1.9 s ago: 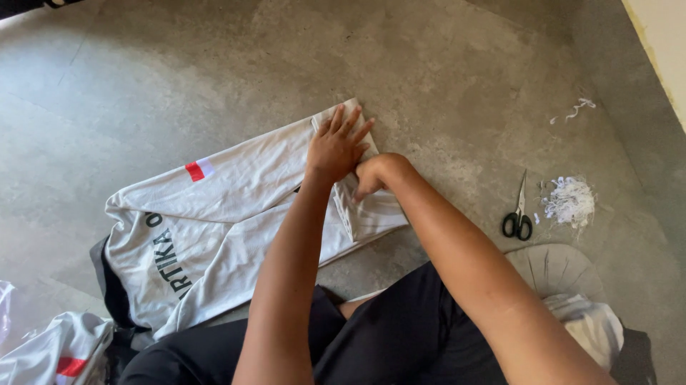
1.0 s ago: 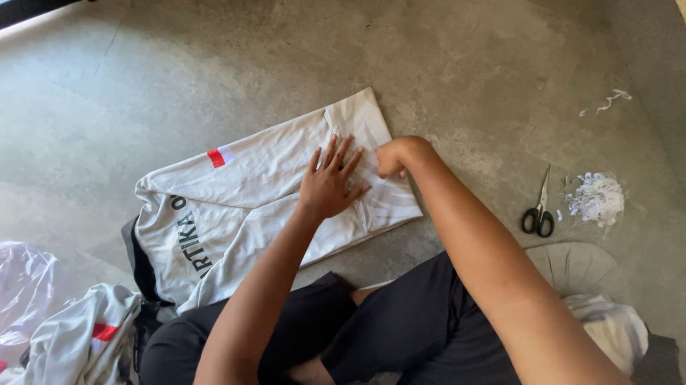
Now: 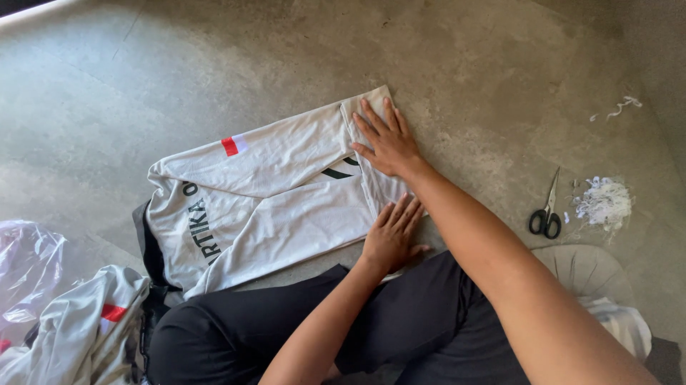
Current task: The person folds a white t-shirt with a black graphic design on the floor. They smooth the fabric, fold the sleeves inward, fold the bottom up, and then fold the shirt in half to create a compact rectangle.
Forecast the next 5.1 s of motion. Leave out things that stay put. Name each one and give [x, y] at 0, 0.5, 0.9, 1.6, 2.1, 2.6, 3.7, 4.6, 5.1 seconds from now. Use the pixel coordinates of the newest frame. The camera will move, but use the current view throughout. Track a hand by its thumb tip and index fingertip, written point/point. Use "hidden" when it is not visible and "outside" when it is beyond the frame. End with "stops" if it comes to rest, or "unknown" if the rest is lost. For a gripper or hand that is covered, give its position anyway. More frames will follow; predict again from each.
left hand: [428, 250]/[424, 206] [421, 206]/[407, 173] [424, 207]/[405, 176] [435, 237]/[429, 201] [426, 218]/[408, 185] [413, 207]/[392, 175] [415, 211]/[392, 178] [400, 117]/[404, 118] [390, 109]/[392, 115]

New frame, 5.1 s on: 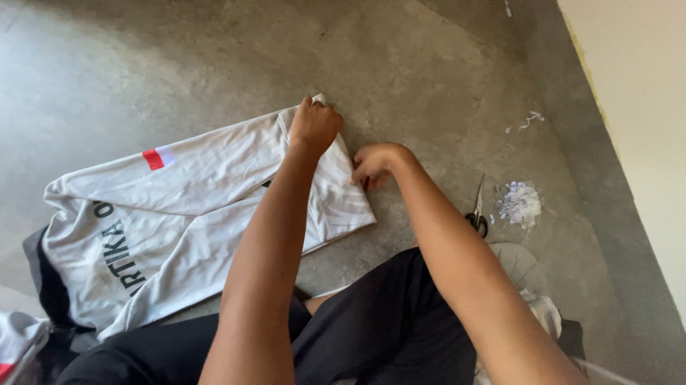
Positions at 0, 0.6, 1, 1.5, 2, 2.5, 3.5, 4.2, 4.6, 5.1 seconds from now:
white t-shirt with black lettering and collar: [217, 210] [215, 213] [180, 227] [154, 235] [146, 233] [153, 229] [270, 200] [268, 215] [268, 211] [265, 204]
left hand: [329, 123]/[331, 129] [334, 138]/[324, 128] [271, 146]/[274, 130] [117, 201]/[103, 174] [53, 235]/[34, 215] [199, 245]/[192, 229] [249, 279]/[246, 243] [200, 224]/[182, 207] [183, 191]/[171, 180] [176, 176]/[171, 173]
right hand: [349, 185]/[355, 176] [337, 188]/[344, 182] [285, 203]/[300, 195] [137, 266]/[153, 251] [94, 282]/[93, 276] [184, 160]/[181, 134] [355, 225]/[365, 221] [331, 181]/[339, 170] [315, 158]/[311, 138] [318, 140]/[319, 126]

